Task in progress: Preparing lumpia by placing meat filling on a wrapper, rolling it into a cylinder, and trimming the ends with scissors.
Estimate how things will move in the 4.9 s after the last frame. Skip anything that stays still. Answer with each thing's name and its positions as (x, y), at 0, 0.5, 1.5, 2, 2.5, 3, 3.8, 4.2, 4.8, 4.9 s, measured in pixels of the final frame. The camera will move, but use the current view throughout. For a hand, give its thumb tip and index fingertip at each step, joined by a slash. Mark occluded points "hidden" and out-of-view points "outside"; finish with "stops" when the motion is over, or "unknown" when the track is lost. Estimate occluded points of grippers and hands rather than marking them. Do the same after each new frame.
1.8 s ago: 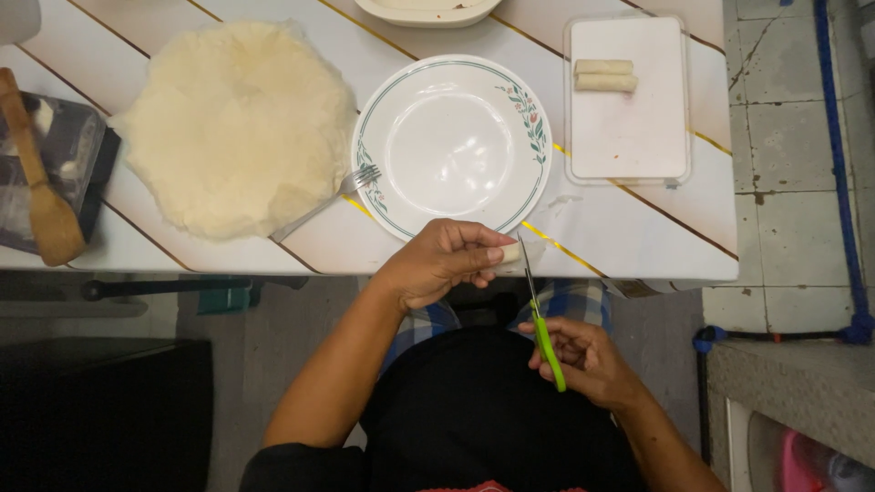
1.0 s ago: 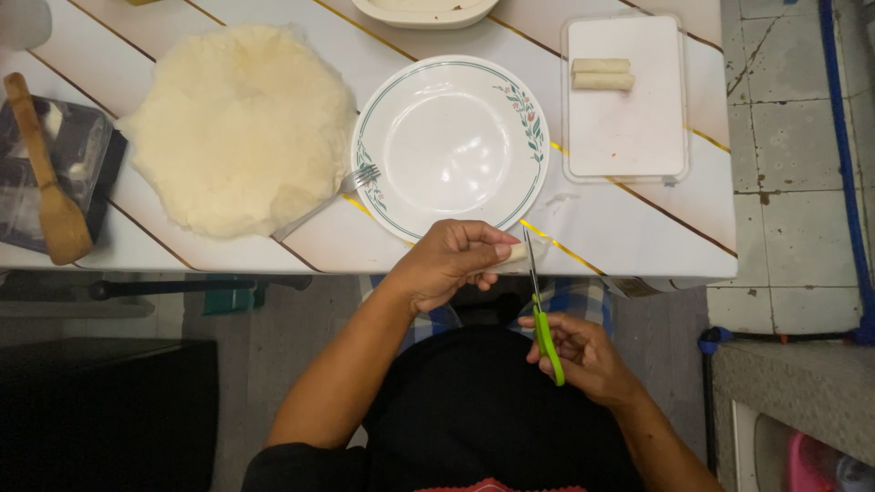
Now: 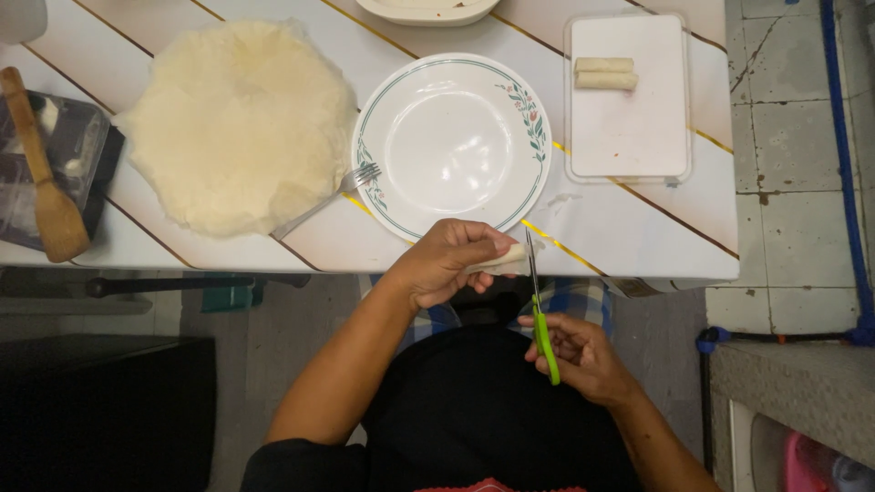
green-handled scissors: (539, 310) (538, 310) (583, 275) (621, 248) (628, 224) stops
rolled lumpia: (499, 258) (499, 257) (496, 244) (463, 241) (468, 242) (511, 235) (461, 236) (418, 218) (407, 219) (404, 218)
left hand: (509, 246)/(517, 249) (511, 244)/(518, 250) (502, 233)/(515, 224) (462, 230)/(475, 221) (470, 232)/(478, 223) (502, 225)/(505, 211) (473, 240)/(466, 220) (420, 212)/(424, 203) (407, 210)/(409, 203) (404, 210)/(407, 204)
right hand: (533, 361)/(522, 322) (533, 362)/(520, 322) (580, 326)/(590, 279) (647, 296)/(649, 251) (686, 241)/(654, 217) (523, 242)/(532, 202) (462, 228)/(468, 189) (445, 224)/(445, 184) (431, 230)/(434, 191) (426, 229)/(429, 190)

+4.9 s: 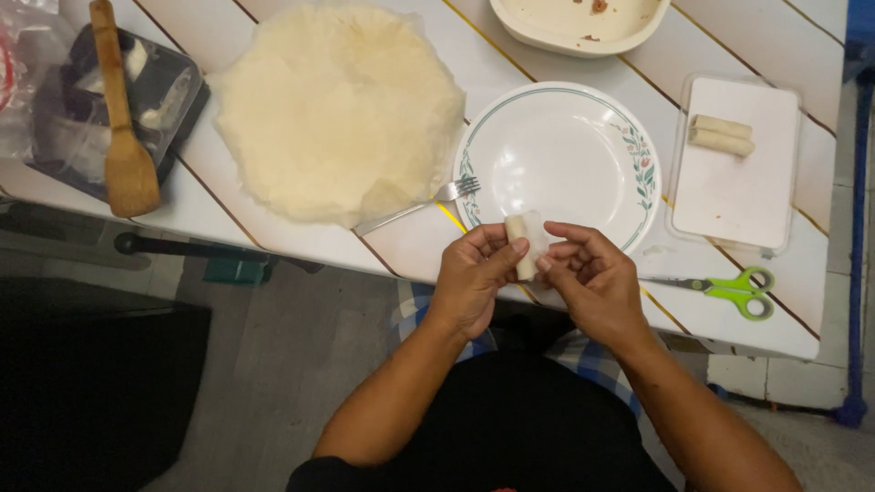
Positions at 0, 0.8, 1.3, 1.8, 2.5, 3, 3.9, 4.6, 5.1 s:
rolled lumpia: (521, 247) (433, 227) (412, 195) (414, 177) (485, 211) (504, 240) (508, 235) (514, 240) (525, 254)
left hand: (528, 241)/(524, 233) (433, 224)/(433, 219) (410, 191)/(417, 194) (412, 174)/(414, 173) (484, 201)/(485, 192) (503, 235)/(505, 220) (508, 226)/(510, 215) (512, 230)/(512, 219) (524, 248)/(525, 232)
right hand: (542, 263)/(552, 224) outside outside unknown

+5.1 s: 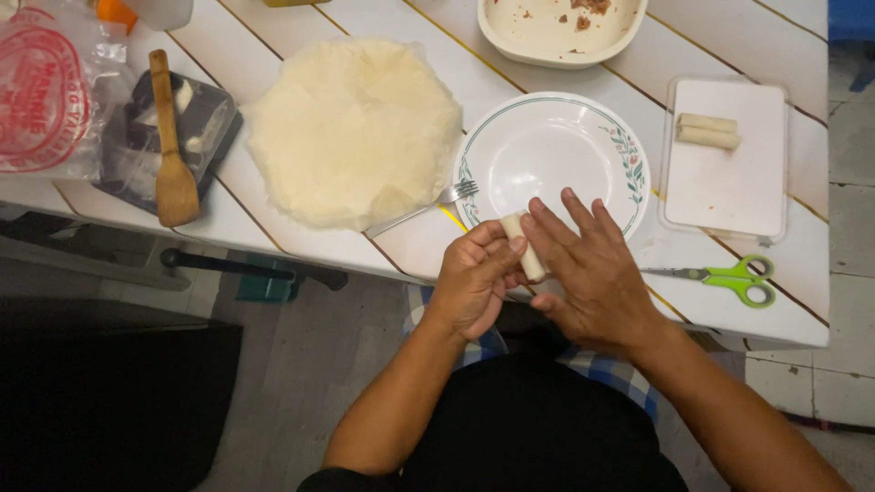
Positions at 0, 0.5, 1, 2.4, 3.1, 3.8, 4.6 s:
rolled lumpia: (524, 247) (529, 247) (566, 273) (613, 321) (603, 315) (587, 312) (582, 314)
left hand: (522, 241)/(524, 227) (532, 245)/(530, 226) (578, 289)/(567, 254) (617, 332)/(615, 305) (602, 325)/(605, 310) (595, 324)/(598, 295) (583, 323)/(584, 295)
right hand: (528, 309)/(523, 221) (553, 292)/(577, 208) (554, 291)/(580, 242) (623, 334)/(626, 314) (604, 329)/(613, 292) (592, 320)/(595, 304) (586, 328)/(590, 308)

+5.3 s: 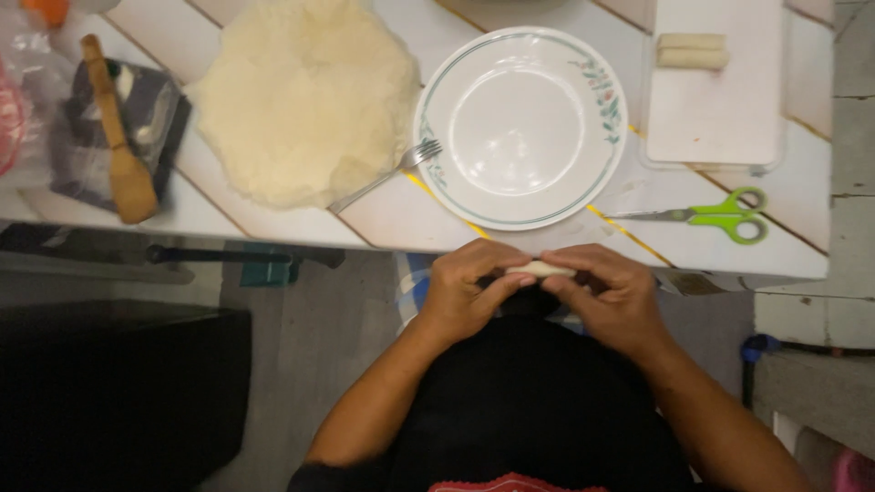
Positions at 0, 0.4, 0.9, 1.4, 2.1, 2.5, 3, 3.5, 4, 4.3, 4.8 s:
rolled lumpia: (539, 269) (534, 271) (540, 265) (536, 267) (541, 268) (646, 168) (692, 21) (678, 35) (673, 35) stops
left hand: (532, 277)/(530, 257) (536, 279)/(532, 261) (537, 282)/(526, 232) (532, 271)/(528, 254) (542, 269)/(539, 250) (550, 268)/(537, 212) (542, 268)/(534, 220) (551, 261)/(542, 215) (553, 256)/(548, 211) (562, 256)/(556, 211) (564, 265)/(558, 222)
right hand: (545, 279)/(547, 262) (546, 278)/(549, 257) (544, 272)/(549, 258) (544, 282)/(551, 234) (552, 267)/(553, 251) (672, 165)/(674, 148) (720, 0)/outside (706, 6)/(703, 10) (703, 0)/(695, 6) (710, 3)/(697, 9) (711, 6)/(700, 9)

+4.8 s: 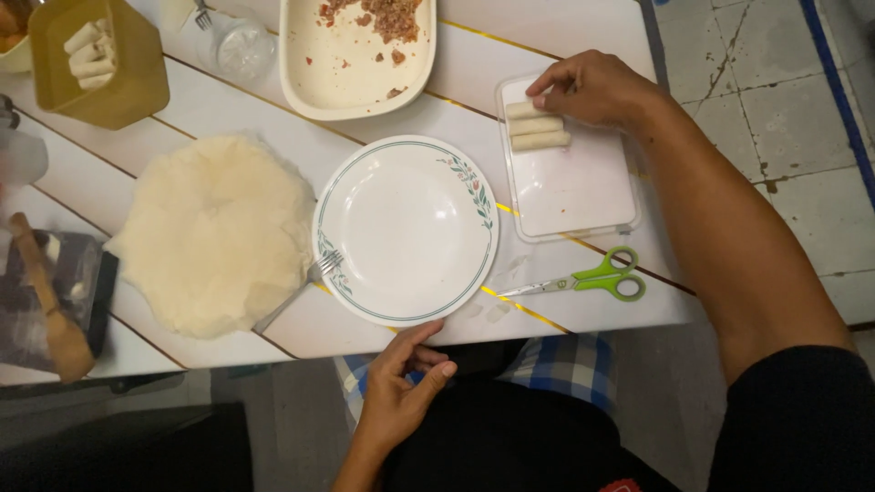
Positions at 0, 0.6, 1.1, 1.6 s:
left hand: (451, 364)/(440, 322) (449, 370)/(437, 328) (356, 382)/(341, 347) (155, 294)/(126, 278)
right hand: (536, 102)/(532, 102) (545, 86)/(536, 72) (616, 124)/(606, 99) (465, 290)/(457, 253)

